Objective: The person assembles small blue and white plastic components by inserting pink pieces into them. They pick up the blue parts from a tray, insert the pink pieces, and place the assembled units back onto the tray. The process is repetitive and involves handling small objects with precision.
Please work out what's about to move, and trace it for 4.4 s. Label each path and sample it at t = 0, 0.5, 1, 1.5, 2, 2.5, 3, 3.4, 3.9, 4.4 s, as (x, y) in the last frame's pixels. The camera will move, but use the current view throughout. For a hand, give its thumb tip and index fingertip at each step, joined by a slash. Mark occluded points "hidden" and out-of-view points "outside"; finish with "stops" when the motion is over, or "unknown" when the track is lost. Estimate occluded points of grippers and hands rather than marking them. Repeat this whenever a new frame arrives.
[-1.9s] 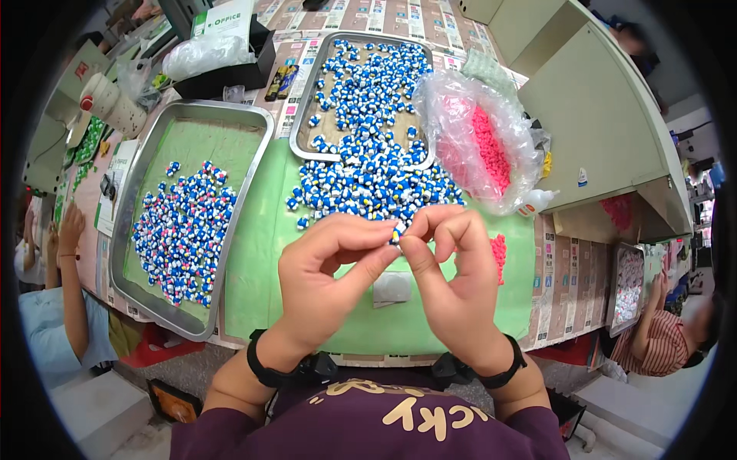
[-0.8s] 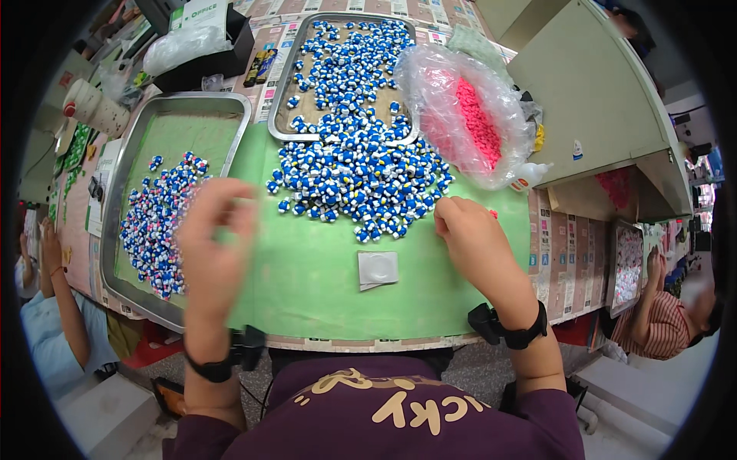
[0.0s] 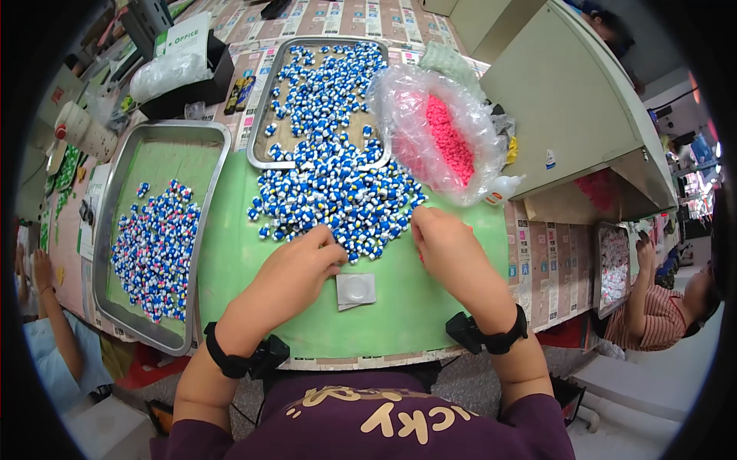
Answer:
small blue and white plastic figure: hidden hidden (367, 284) (338, 266) (345, 261) (301, 238) (337, 234) (338, 241) (203, 247) hidden
tiny pink plastic piece: hidden hidden hidden (367, 267) (375, 259) (361, 249) (345, 239) hidden hidden hidden
left hand: (334, 269)/(337, 263) (320, 266)/(317, 260) (360, 270)/(371, 276) (356, 272)/(360, 266) (359, 267)/(364, 252) (295, 250)/(299, 222) (334, 256)/(322, 227) (340, 261)/(332, 242) (207, 257)/(194, 251) (224, 247)/(216, 226)
right hand: (427, 236)/(424, 233) (428, 232)/(430, 231) (374, 271)/(388, 270) (374, 274)/(400, 263) (385, 261)/(409, 263) (381, 278)/(370, 275) (357, 239)/(377, 240) (354, 236)/(367, 244) (444, 242)/(466, 233) (437, 266)/(442, 264)

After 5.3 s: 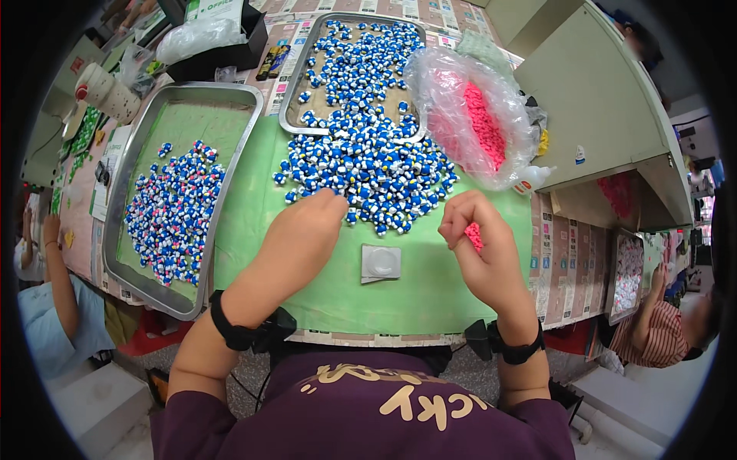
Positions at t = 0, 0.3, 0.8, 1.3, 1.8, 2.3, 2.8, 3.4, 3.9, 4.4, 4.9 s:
small blue and white plastic figure: hidden (392, 255) (369, 244) (356, 227) (343, 211) (373, 213) (380, 221) hidden hidden hidden hidden
tiny pink plastic piece: hidden (395, 241) (397, 238) (400, 250) (391, 238) (379, 222) hidden hidden hidden hidden hidden
left hand: (332, 223)/(334, 218) (380, 238)/(394, 236) (385, 246)/(385, 237) (361, 238)/(364, 219) (335, 224)/(339, 193) (366, 234)/(366, 201) (371, 243)/(370, 222) (181, 226)/(175, 215) (260, 110)/(269, 89) (320, 30)/(325, 26) (354, 108)/(357, 99)
right hand: (447, 232)/(457, 231) (403, 240)/(432, 245) (402, 243)/(433, 251) (417, 254)/(425, 254) (412, 253)/(412, 251) (388, 225)/(417, 235) (384, 228)/(419, 230) (472, 248)/(480, 246) (435, 240)/(455, 226) (255, 332)/(254, 260) (267, 323)/(269, 276)

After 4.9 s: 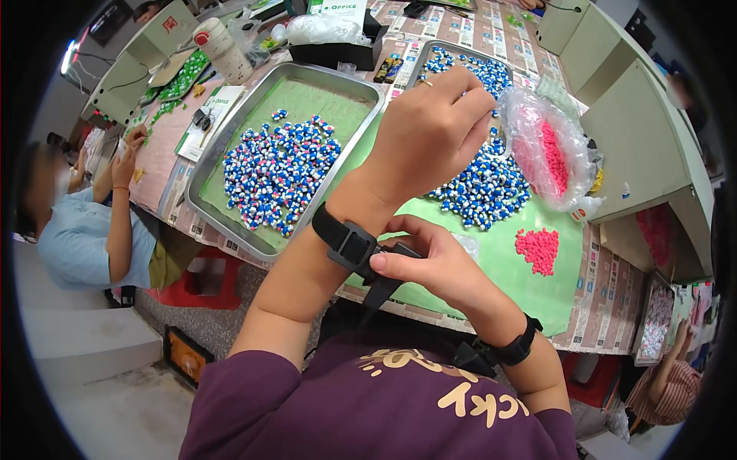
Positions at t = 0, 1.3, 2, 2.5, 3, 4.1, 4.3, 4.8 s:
left hand: (481, 114)/(486, 108) (437, 91)/(448, 89) (389, 70)/(406, 66) (453, 153)/(462, 154) (431, 193)/(434, 182) (462, 177)/(467, 172) (460, 174)/(468, 165) (476, 197)/(479, 201)
right hand: (373, 262)/(373, 233) (355, 292)/(368, 229) (366, 294)/(369, 242) (429, 260)/(427, 221) (581, 222)/(576, 215) (521, 232)/(523, 227) (522, 228)/(527, 220) (486, 204)/(494, 193)

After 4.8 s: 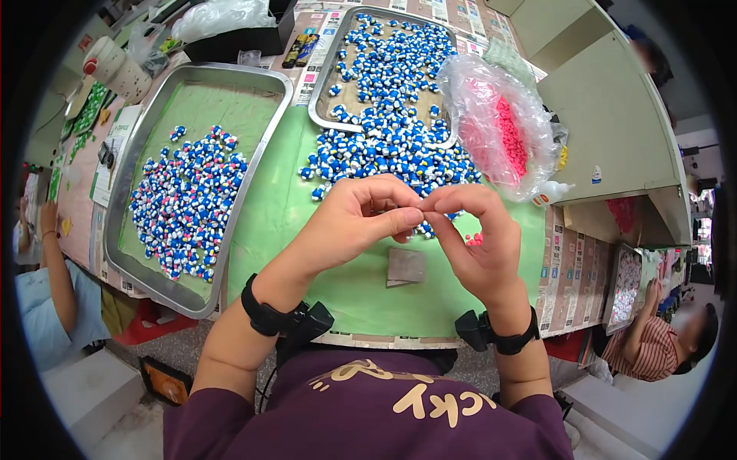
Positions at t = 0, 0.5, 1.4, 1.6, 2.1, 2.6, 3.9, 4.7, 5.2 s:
small blue and white plastic figure: hidden hidden (411, 188) (414, 192) (411, 187) (246, 122) hidden hidden hidden
tiny pink plastic piece: hidden (427, 224) (432, 235) (427, 196) hidden hidden hidden hidden hidden
left hand: (418, 212)/(422, 214) (419, 223)/(424, 232) (402, 197)/(410, 176) (403, 200)/(406, 178) (406, 205)/(400, 187) (245, 128)/(240, 129) (395, 217)/(408, 206) (410, 215)/(416, 216) (385, 183)/(393, 158)
right hand: (432, 217)/(441, 207) (440, 234)/(443, 232) (445, 232)/(460, 232) (438, 195)/(462, 198) (417, 197)/(447, 193) (492, 190)/(510, 189) (469, 223)/(472, 218) (443, 235)/(447, 232) (442, 258)/(442, 258)

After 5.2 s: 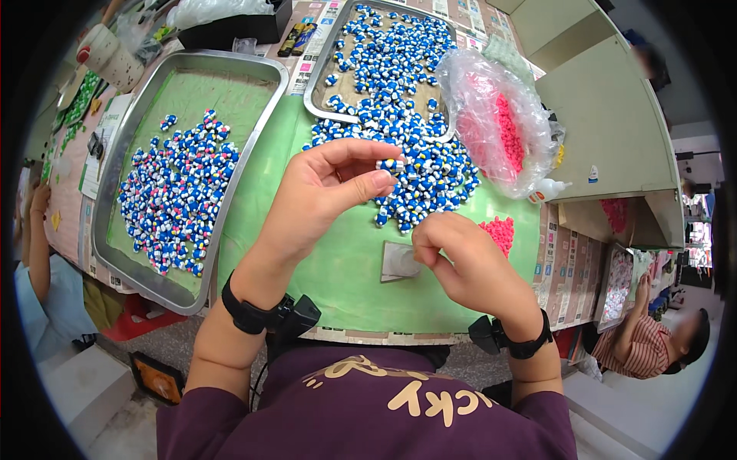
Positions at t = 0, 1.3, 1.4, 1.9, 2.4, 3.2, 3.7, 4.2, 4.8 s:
small blue and white plastic figure: (389, 167) (321, 132) (259, 111) hidden hidden hidden hidden hidden hidden
small blue and white plastic figure: hidden hidden hidden hidden (380, 223) hidden hidden hidden (406, 188)
tiny pink plastic piece: hidden hidden hidden hidden hidden (429, 216) (420, 203) (425, 206) (425, 199)
left hand: (382, 175)/(392, 150) (319, 145)/(309, 138) (252, 120)/(245, 119) (288, 123)/(276, 114) (379, 230)/(380, 215) (411, 211)/(414, 203) (412, 206)/(418, 205) (414, 210)/(417, 201) (403, 198)/(409, 175)
right hand: (438, 254)/(438, 253) (481, 186)/(503, 180) (486, 196)/(504, 194) (469, 241)/(475, 240) (477, 233)/(479, 232) (445, 223)/(449, 214) (431, 208)/(445, 207) (432, 206)/(456, 213) (435, 258)/(431, 255)

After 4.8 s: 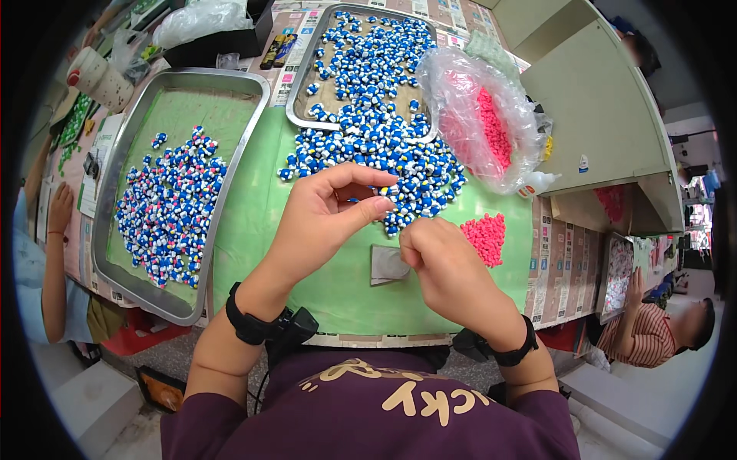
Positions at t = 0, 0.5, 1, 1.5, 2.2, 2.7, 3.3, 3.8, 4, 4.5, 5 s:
small blue and white plastic figure: (388, 192) (394, 190) (387, 193) (254, 129) hidden hidden hidden hidden hidden hidden hidden
small blue and white plastic figure: hidden hidden hidden hidden hidden hidden hidden (395, 206) (389, 200) (376, 185) (365, 172)
left hand: (385, 202)/(391, 179) (387, 206)/(387, 178) (386, 212)/(383, 188) (254, 140)/(248, 126) (353, 207)/(356, 186) (357, 211)/(360, 202) (356, 211)/(359, 198) (397, 208)/(400, 202) (394, 207)/(404, 205) (400, 210)/(403, 215) (366, 179)/(382, 152)
right hand: (424, 259)/(418, 257) (413, 191)/(438, 202) (398, 196)/(424, 203) (477, 211)/(490, 210) (455, 226)/(456, 226) (445, 226)/(453, 221) (447, 229)/(452, 226) (420, 220)/(441, 219) (404, 218)/(424, 220) (416, 238)/(424, 235) (434, 268)/(434, 270)

